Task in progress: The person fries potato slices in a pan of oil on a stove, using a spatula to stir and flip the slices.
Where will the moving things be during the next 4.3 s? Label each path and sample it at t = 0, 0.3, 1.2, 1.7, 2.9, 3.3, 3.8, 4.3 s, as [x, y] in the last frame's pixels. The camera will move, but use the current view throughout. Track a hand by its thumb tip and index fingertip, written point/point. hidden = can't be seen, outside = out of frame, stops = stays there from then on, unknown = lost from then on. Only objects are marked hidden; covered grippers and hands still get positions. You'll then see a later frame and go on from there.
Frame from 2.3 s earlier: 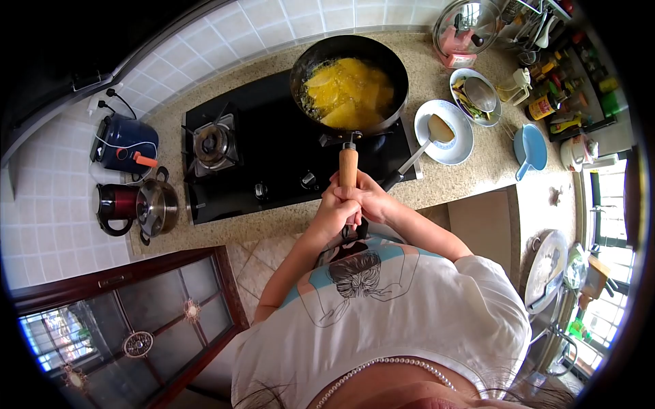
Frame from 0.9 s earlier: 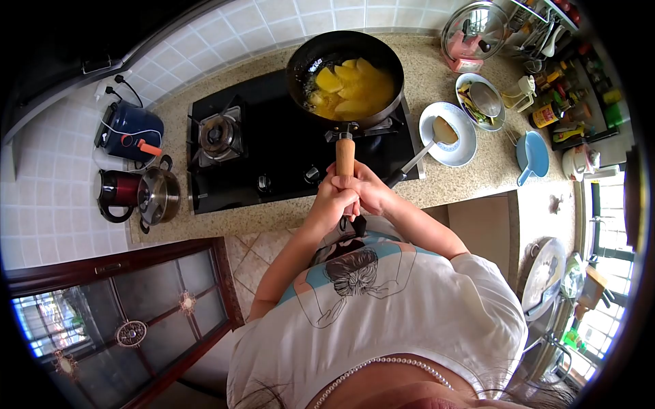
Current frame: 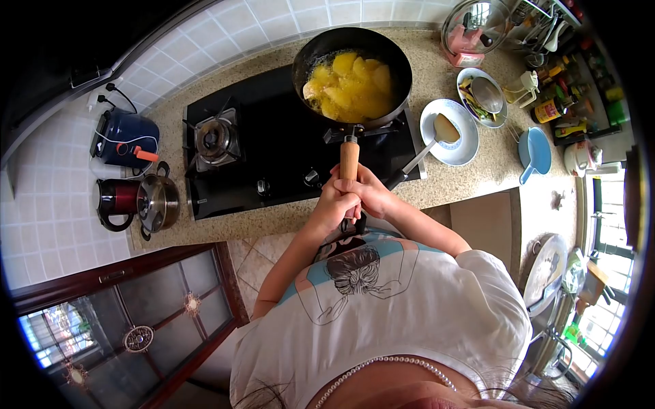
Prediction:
black frying pan with wooden handle: [352, 78] [353, 78] [367, 74] [357, 82] [354, 82] [344, 75] [346, 86] [354, 92]
left hand: [356, 193]/[358, 183] [355, 195]/[353, 171] [367, 192]/[368, 170] [363, 197]/[361, 174] [356, 199]/[355, 173] [355, 189]/[354, 168] [355, 204]/[355, 182] [358, 206]/[356, 181]
right hand: [337, 179]/[334, 171] [337, 185]/[335, 176] [349, 176]/[345, 168] [343, 182]/[339, 174] [339, 183]/[336, 176] [335, 176]/[331, 170] [336, 189]/[330, 180] [340, 192]/[336, 185]

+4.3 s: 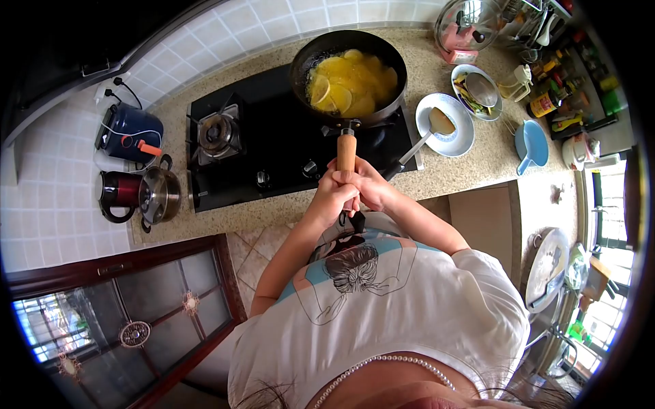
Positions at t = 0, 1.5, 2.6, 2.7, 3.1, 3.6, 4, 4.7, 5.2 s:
black frying pan with wooden handle: [348, 79] [349, 77] [349, 75] [350, 75] [333, 63] [343, 74] [354, 72] stops
left hand: [353, 186]/[351, 164] [355, 177]/[356, 159] [353, 179]/[355, 174] [354, 179]/[355, 174] [353, 171]/[355, 167] [353, 187]/[355, 181] [360, 180]/[360, 177] [360, 178]/[360, 180] [355, 175]/[354, 174]
right hand: [335, 171]/[332, 167] [337, 159]/[332, 161] [332, 158]/[333, 157] [333, 161]/[333, 159] [330, 159]/[328, 155] [331, 172]/[330, 167] [337, 166]/[337, 160] [339, 163]/[337, 159] [335, 160]/[333, 156]

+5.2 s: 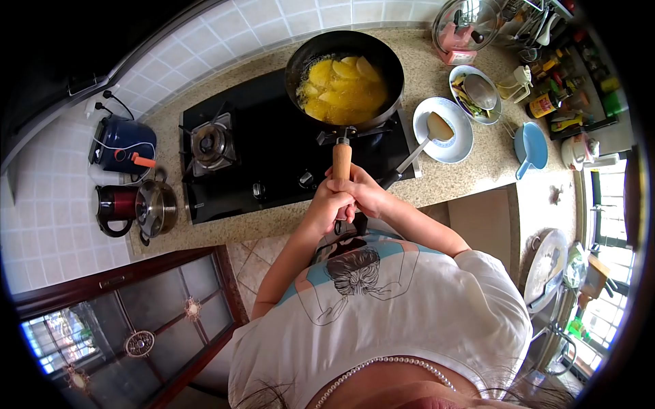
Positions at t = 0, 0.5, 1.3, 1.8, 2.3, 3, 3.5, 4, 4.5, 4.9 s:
left hand: [352, 193]/[350, 191] [350, 191]/[351, 184] [346, 190]/[352, 186] [300, 203]/[305, 200] outside outside outside outside outside [219, 295]/[229, 281]
right hand: [331, 179]/[329, 172] [331, 177]/[329, 172] [367, 186]/[356, 189] [348, 222]/[348, 217] [354, 254]/[354, 245] [407, 301]/[405, 293] [420, 301]/[417, 294] [416, 288]/[414, 281] [394, 262]/[393, 254] [364, 237]/[363, 231]

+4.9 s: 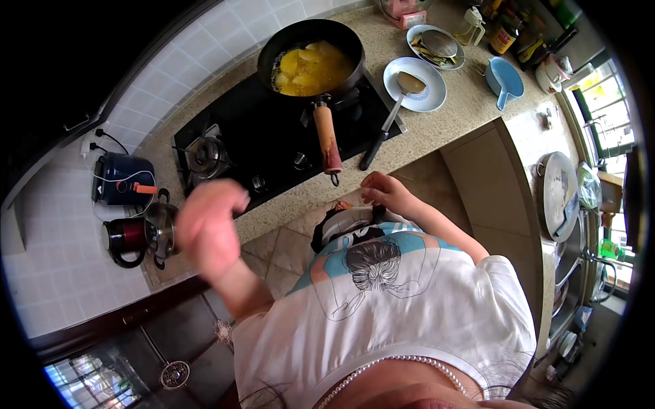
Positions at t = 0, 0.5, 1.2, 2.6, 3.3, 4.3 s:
left hand: [220, 226]/[228, 206] [317, 145]/[333, 143] [342, 143]/[337, 146] [339, 144]/[335, 131] [340, 145]/[338, 139] [343, 143]/[341, 137]
right hand: [366, 191]/[364, 187] [348, 140]/[342, 142] [314, 128]/[313, 136] [313, 139]/[315, 141] [315, 139]/[317, 140] [319, 138]/[321, 139]

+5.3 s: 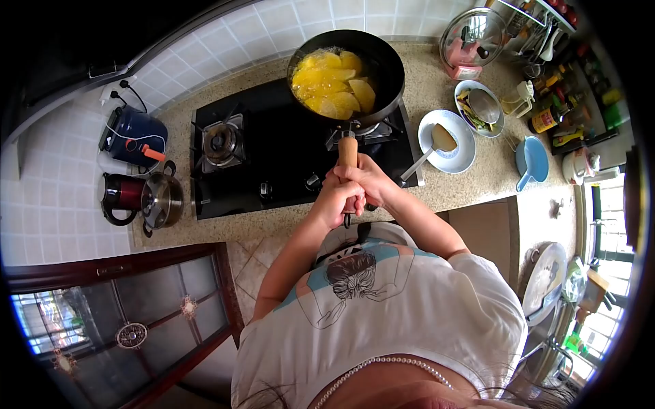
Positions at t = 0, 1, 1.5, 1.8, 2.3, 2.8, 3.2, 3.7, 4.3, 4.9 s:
black frying pan with wooden handle: [346, 78] [351, 87] [357, 88] [357, 88] [353, 88] [349, 91] [345, 92] [346, 92] stops
metal spatula with black handle: [421, 161] [421, 161] [419, 161] [418, 162] [436, 163] [444, 95] [398, 108] [409, 125] [397, 113] [380, 105]
left hand: [360, 187]/[359, 181] [354, 192]/[353, 182] [343, 193]/[340, 187] stops
right hand: [335, 166]/[334, 170] [334, 173]/[334, 174] [373, 188]/[374, 187] [374, 195]/[382, 187] [413, 207]/[420, 197] [468, 175]/[465, 145] [448, 157]/[436, 134] [470, 160]/[454, 140] [450, 151]/[438, 133] [416, 133]/[407, 120]

